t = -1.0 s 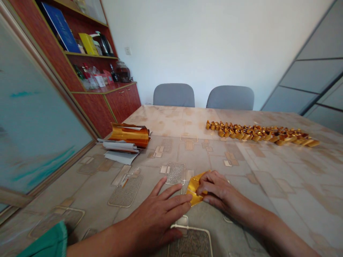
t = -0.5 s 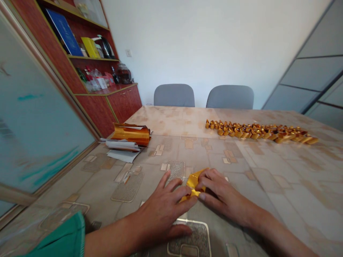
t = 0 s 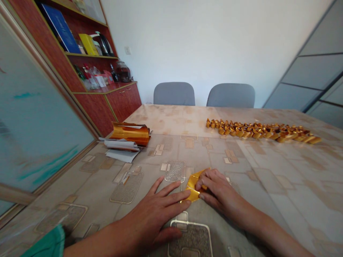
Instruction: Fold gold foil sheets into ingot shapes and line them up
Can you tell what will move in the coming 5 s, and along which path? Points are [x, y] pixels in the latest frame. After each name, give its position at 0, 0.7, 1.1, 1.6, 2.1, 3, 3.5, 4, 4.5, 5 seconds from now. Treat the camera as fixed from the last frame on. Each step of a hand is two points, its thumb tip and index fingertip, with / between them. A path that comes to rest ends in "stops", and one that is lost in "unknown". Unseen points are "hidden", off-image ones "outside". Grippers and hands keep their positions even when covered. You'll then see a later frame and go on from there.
folded gold foil sheet: [193, 188] [192, 190] [198, 186] [194, 193] [195, 194] [189, 185] [189, 183] [190, 180] [201, 189] [205, 201]
left hand: [179, 234]/[194, 205] [185, 218]/[186, 209] [195, 194]/[194, 193] [193, 183]/[189, 194] [195, 181]/[184, 196] [191, 170]/[191, 179] [190, 167]/[188, 172] [188, 169]/[187, 170] [197, 188]/[197, 189] [203, 206]/[203, 213]
right hand: [199, 192]/[200, 194] [197, 190]/[197, 194] [204, 174]/[201, 175] [201, 180]/[203, 185] [212, 171]/[212, 175] [204, 197]/[194, 197] [201, 192]/[199, 200] [205, 190]/[198, 194] [210, 186]/[210, 190] [204, 193]/[207, 199]

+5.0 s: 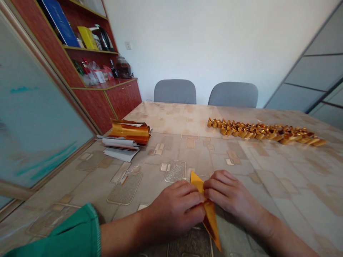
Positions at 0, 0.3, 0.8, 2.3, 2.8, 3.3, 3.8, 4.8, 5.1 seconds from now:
folded gold foil sheet: [206, 204] [206, 204] [209, 203] [204, 189] [205, 190] [205, 190] [207, 191] [203, 190] [204, 188]
left hand: [204, 209]/[204, 216] [203, 212]/[201, 215] [207, 212]/[205, 209] [190, 208]/[208, 198] [192, 214]/[204, 196] [195, 210]/[205, 197] [188, 213]/[203, 202] [188, 206]/[210, 196] [186, 203]/[210, 198]
right hand: [205, 196]/[208, 201] [204, 198]/[203, 204] [209, 212]/[208, 209] [212, 186]/[214, 190] [211, 187]/[213, 190] [212, 187]/[214, 191] [209, 188]/[211, 190] [208, 187]/[207, 182] [211, 186]/[208, 179]

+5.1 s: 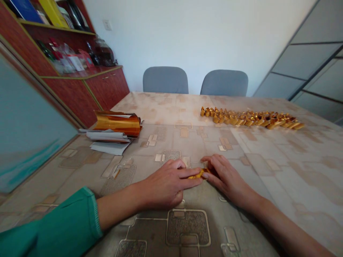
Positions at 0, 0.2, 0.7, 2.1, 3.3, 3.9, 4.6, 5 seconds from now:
folded gold foil sheet: [199, 173] [201, 174] [202, 175] [200, 180] [199, 164] [204, 173] [198, 165] [198, 169]
left hand: [182, 189]/[204, 182] [182, 190]/[204, 182] [185, 189]/[201, 184] [192, 177]/[199, 174] [199, 161]/[194, 168] [206, 171]/[198, 176] [200, 164]/[192, 165] [198, 165]/[190, 166]
right hand: [205, 171]/[202, 165] [208, 172]/[204, 168] [210, 173]/[206, 170] [204, 172]/[204, 174] [208, 168]/[202, 170] [211, 165]/[207, 173] [205, 172]/[208, 182] [209, 168]/[207, 179]

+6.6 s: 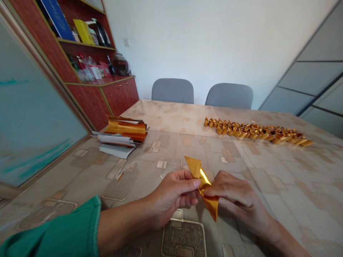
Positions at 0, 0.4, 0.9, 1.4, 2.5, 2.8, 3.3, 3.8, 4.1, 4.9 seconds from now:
folded gold foil sheet: [203, 186] [202, 182] [201, 177] [202, 180] [197, 176] [196, 176] [198, 178] [196, 174] stops
right hand: [211, 201]/[202, 196] [210, 202]/[204, 195] [208, 182]/[210, 191] [201, 186]/[209, 196] [204, 182]/[206, 187] [205, 181]/[208, 184] [203, 184]/[207, 187] [207, 181]/[210, 189] [207, 182]/[212, 193] [203, 184]/[205, 194]

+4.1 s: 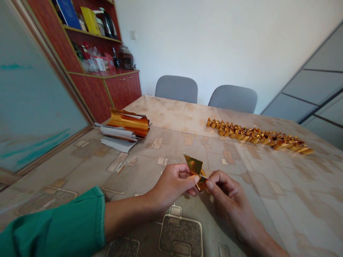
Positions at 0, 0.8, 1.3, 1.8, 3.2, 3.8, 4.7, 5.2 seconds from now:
folded gold foil sheet: [198, 174] [199, 174] [199, 173] [203, 181] [203, 185] [205, 191] [199, 182] [199, 180]
left hand: [204, 177]/[201, 179] [203, 178]/[200, 180] [204, 178]/[201, 177] [209, 189]/[196, 182] [206, 182]/[196, 185] [205, 182]/[198, 185] [201, 176]/[193, 177] [204, 177]/[195, 180]
right hand: [208, 181]/[212, 193] [204, 183]/[205, 193] [200, 188]/[195, 187] [204, 183]/[204, 195] [204, 181]/[206, 191] [206, 178]/[204, 197] [206, 196]/[197, 196] [202, 186]/[204, 191]

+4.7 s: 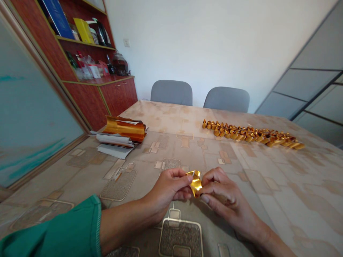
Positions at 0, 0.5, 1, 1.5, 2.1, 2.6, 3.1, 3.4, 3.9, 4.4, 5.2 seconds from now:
left hand: [197, 177]/[190, 179] [200, 179]/[193, 182] [198, 177]/[189, 180] [201, 180]/[192, 182] [201, 180]/[197, 181] [203, 185]/[195, 186] [198, 177]/[189, 178] [199, 180]/[191, 181] [203, 183]/[195, 184] [200, 181]/[193, 184] [199, 179]/[193, 182]
right hand: [203, 197]/[194, 198] [199, 187]/[202, 193] [197, 198]/[198, 204] [199, 186]/[202, 191] [199, 184]/[204, 189] [198, 187]/[209, 193] [202, 184]/[204, 187] [203, 182]/[206, 190] [207, 178]/[207, 190] [201, 186]/[204, 193] [202, 183]/[205, 191]

